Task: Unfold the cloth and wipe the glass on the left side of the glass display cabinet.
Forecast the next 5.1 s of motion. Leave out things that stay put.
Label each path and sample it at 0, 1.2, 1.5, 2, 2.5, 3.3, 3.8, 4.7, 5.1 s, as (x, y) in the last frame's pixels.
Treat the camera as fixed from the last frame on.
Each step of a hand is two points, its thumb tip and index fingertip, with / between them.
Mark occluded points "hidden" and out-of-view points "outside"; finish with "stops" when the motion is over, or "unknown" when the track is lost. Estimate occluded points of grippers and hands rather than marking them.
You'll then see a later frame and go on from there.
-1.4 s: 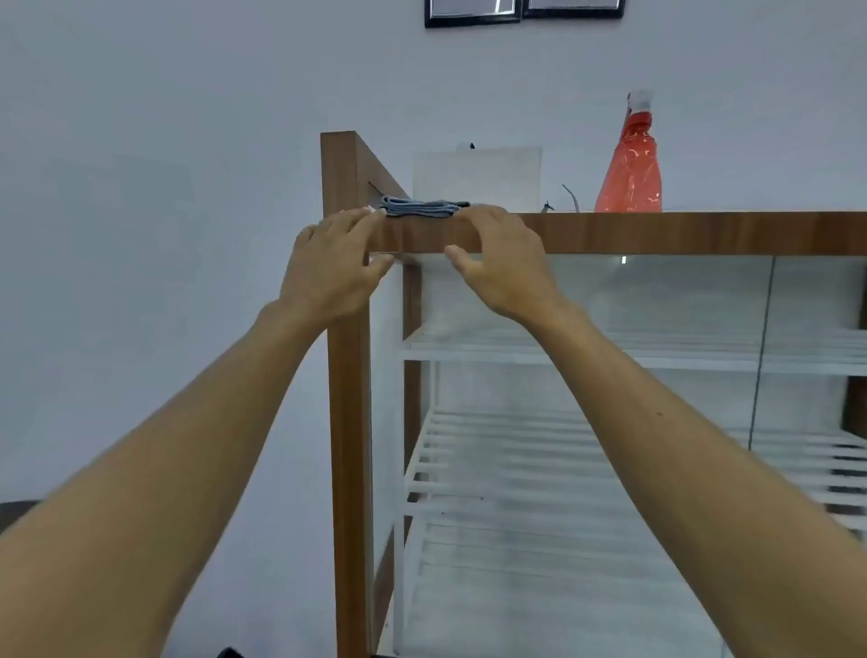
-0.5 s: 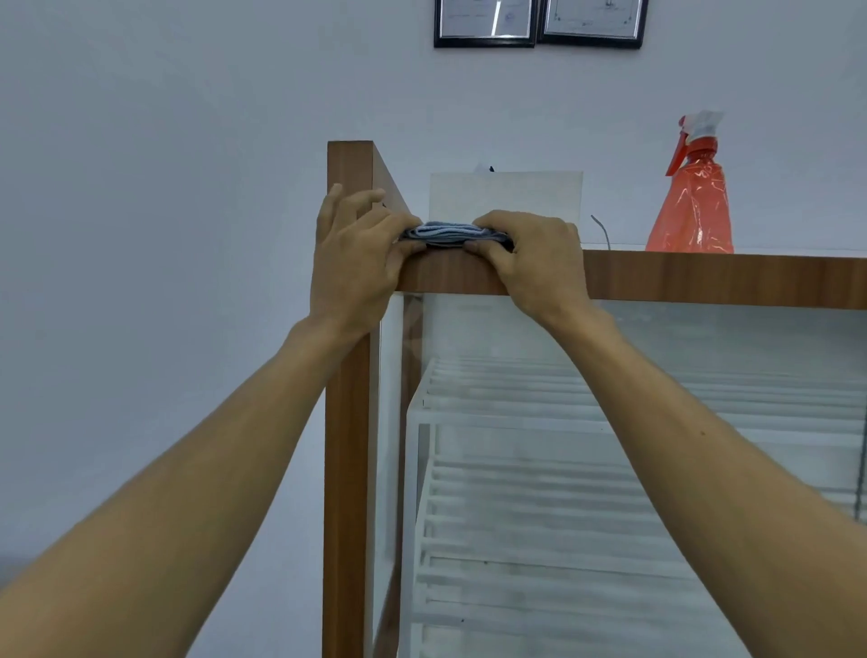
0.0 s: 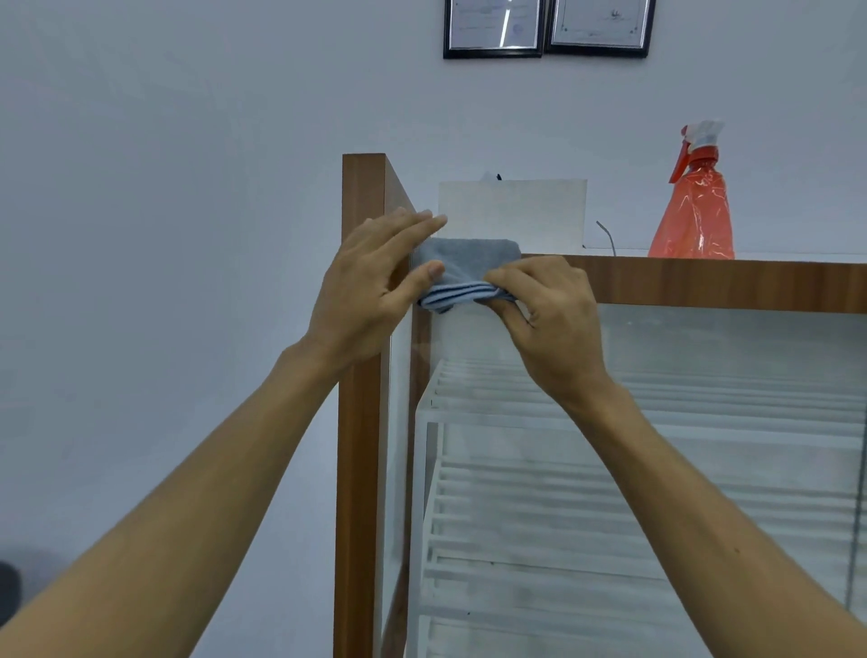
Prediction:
blue-gray cleaning cloth: (465, 271) (452, 380) (452, 381) (461, 380) (483, 380) (606, 391) (456, 383) (545, 379) (464, 408)
left hand: (435, 255)/(435, 214) (403, 378)/(387, 320) (394, 364)/(377, 310) (396, 362)/(371, 307) (407, 361)/(372, 307) stops
right hand: (490, 293)/(495, 277) (433, 364)/(480, 314) (436, 361)/(460, 321) (424, 366)/(448, 317) (436, 363)/(467, 315) (569, 366)/(602, 325) (413, 369)/(430, 321) (504, 357)/(527, 312) (424, 396)/(439, 348)

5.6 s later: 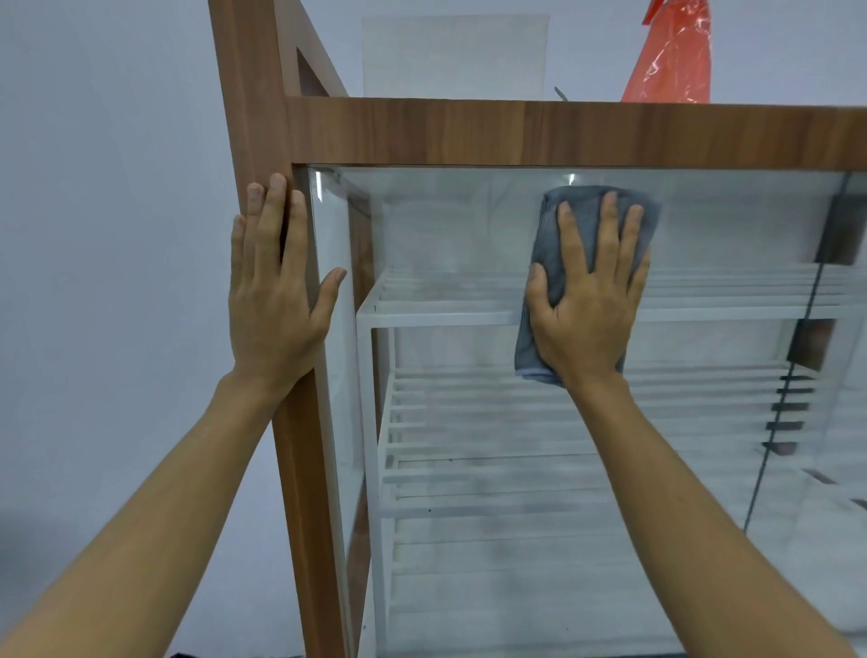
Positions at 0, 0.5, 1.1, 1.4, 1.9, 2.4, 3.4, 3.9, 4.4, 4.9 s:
blue-gray cleaning cloth: (585, 284) (473, 281) (663, 305) (791, 293) (802, 265) (761, 305) (695, 303) (838, 289) (730, 267) (514, 355)
left hand: (338, 254)/(283, 187) (340, 255)/(290, 184) (516, 277)/(498, 213) (613, 265)/(599, 207) (614, 264)/(598, 210) (613, 263)/(599, 211) (607, 267)/(600, 213) (610, 268)/(598, 213) (569, 278)/(563, 222) (336, 380)/(320, 324)
right hand: (542, 261)/(575, 205) (425, 263)/(445, 204) (612, 286)/(645, 228) (742, 270)/(782, 214) (759, 235)/(805, 181) (705, 290)/(739, 232) (650, 293)/(672, 233) (793, 262)/(840, 210) (687, 245)/(721, 186) (467, 338)/(489, 282)

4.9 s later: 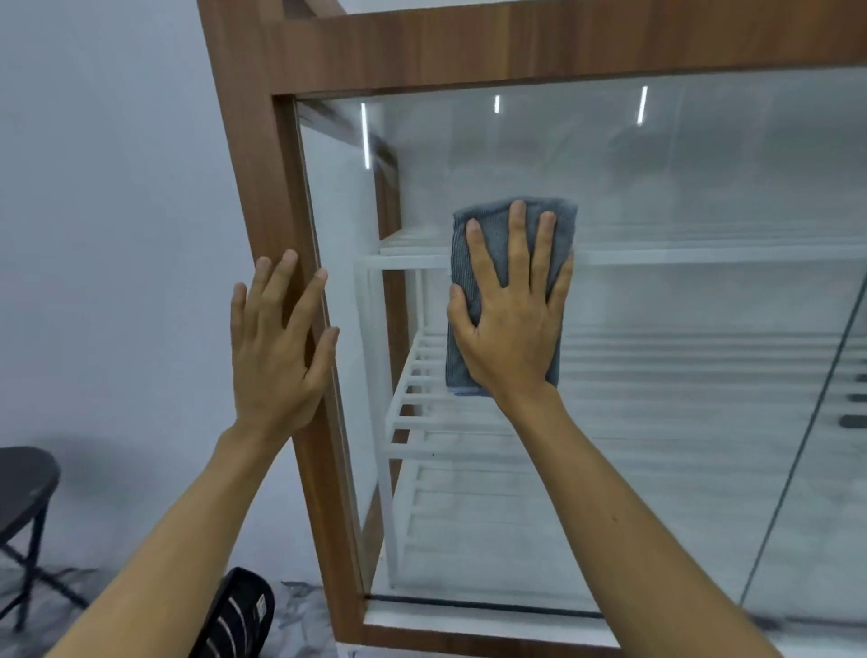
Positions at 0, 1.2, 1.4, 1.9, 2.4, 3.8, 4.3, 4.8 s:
blue-gray cleaning cloth: (509, 297) (403, 348) (395, 369) (583, 391) (449, 330) (791, 402) (846, 356) (656, 350)
left hand: (329, 318)/(312, 263) (345, 346)/(324, 299) (343, 346)/(324, 301) (346, 348)/(326, 302) (345, 347)/(326, 302) (522, 357)/(513, 305) (563, 355)/(552, 307) (560, 353)/(550, 306)
right hand: (461, 279)/(483, 219) (362, 338)/(373, 287) (358, 361)/(365, 312) (544, 372)/(575, 325) (401, 318)/(422, 263) (740, 374)/(790, 326) (779, 337)/(831, 281) (608, 344)/(628, 287)

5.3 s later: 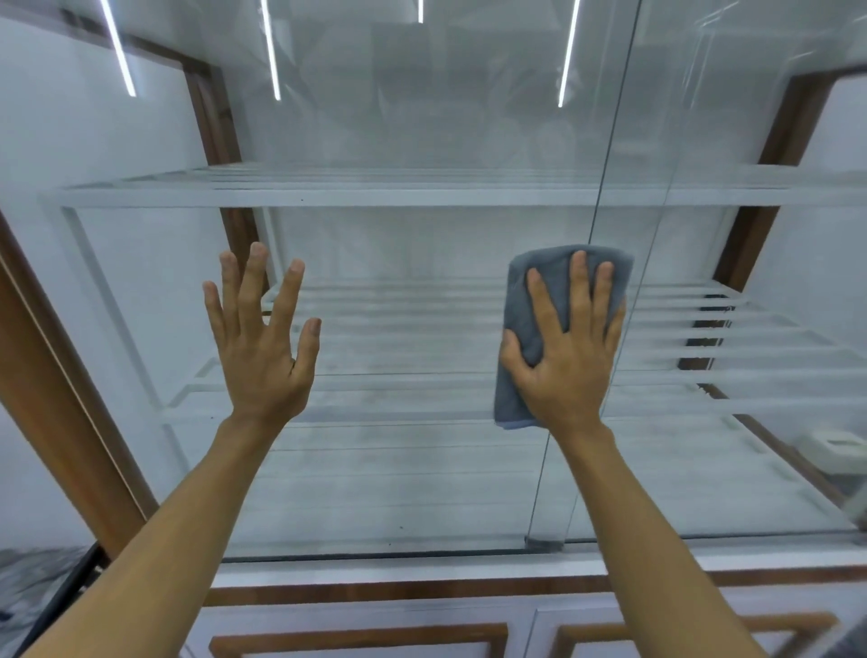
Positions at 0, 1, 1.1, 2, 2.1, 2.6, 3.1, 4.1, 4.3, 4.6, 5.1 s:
blue-gray cleaning cloth: (559, 336) (472, 331) (524, 330) (417, 297) (391, 316) (261, 416) (336, 480) (218, 453) (325, 453) (317, 426) (261, 438)
left hand: (309, 307)/(286, 252) (310, 305)/(287, 253) (310, 307)/(288, 253) (295, 316)/(274, 260) (257, 336)/(230, 279) (124, 430)/(99, 381) (127, 440)/(102, 399) (126, 440)/(99, 400) (129, 440)/(100, 400) (131, 440)/(101, 399) (123, 445)/(100, 402)
right hand: (511, 320)/(539, 263) (429, 319)/(448, 262) (476, 316)/(502, 259) (367, 286)/(380, 223) (346, 305)/(356, 245) (223, 402)/(227, 355) (309, 460)/(332, 421) (189, 446)/(180, 402) (296, 433)/(311, 393) (282, 403)/(303, 362) (233, 426)/(232, 381)

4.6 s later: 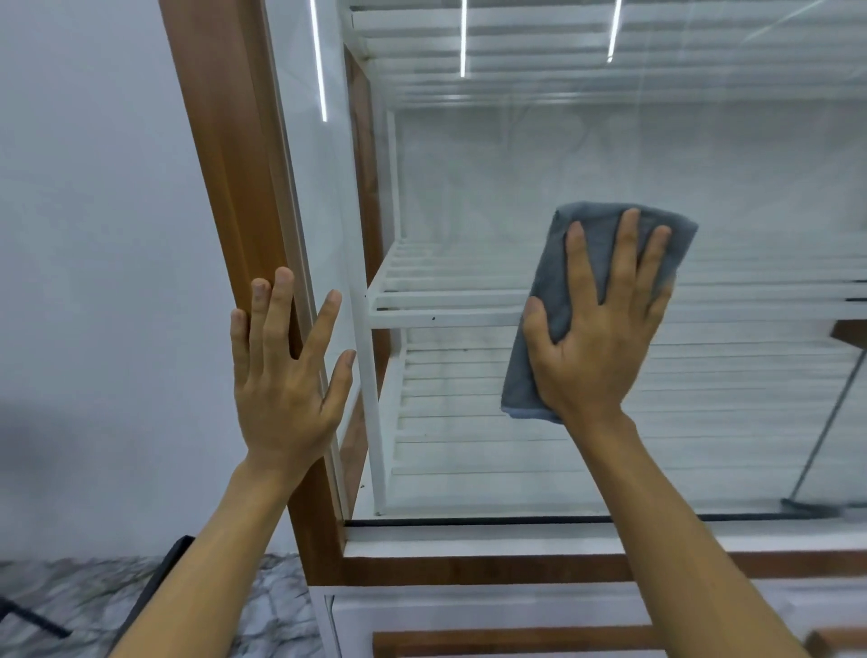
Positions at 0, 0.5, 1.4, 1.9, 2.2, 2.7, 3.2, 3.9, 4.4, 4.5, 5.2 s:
blue-gray cleaning cloth: (595, 312) (515, 332) outside (737, 323) outside outside (732, 336) (834, 347) (513, 391) (465, 403) (476, 409)
left hand: (350, 337)/(321, 282) (349, 337)/(322, 283) (629, 311)/(614, 252) (619, 314)/(611, 256) (617, 316)/(615, 254) (627, 314)/(615, 254) (623, 318)/(616, 257) (459, 370)/(437, 315) (345, 422)/(317, 375) (344, 423)/(316, 376) (347, 429)/(300, 382)
right hand: (537, 290)/(584, 225) (469, 324)/(488, 253) (822, 299)/outside (679, 318)/(718, 246) (796, 341)/(859, 272) (809, 255)/outside (678, 332)/(717, 260) (769, 326)/(826, 264) (466, 377)/(494, 315) (418, 397)/(439, 335) (428, 403)/(452, 342)

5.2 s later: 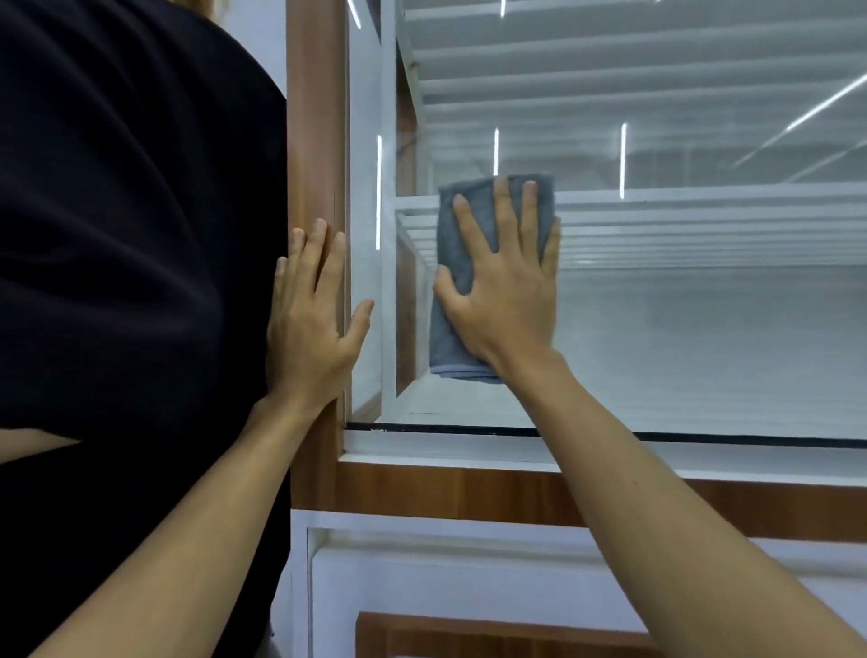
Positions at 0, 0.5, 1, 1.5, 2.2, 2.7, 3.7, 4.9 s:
blue-gray cleaning cloth: (493, 277) (466, 309) (549, 254) (500, 339) outside (786, 253) outside outside
left hand: (364, 292)/(328, 227) (362, 294)/(324, 229) (366, 294)/(351, 235) (368, 294)/(356, 243) (570, 309)/(559, 246) (575, 311)/(555, 255) stops
right hand: (445, 263)/(469, 192) (425, 307)/(437, 235) (499, 239)/(524, 171) (461, 334)/(472, 266) (817, 307)/(858, 234) (721, 241)/(754, 164) (847, 265)/outside outside

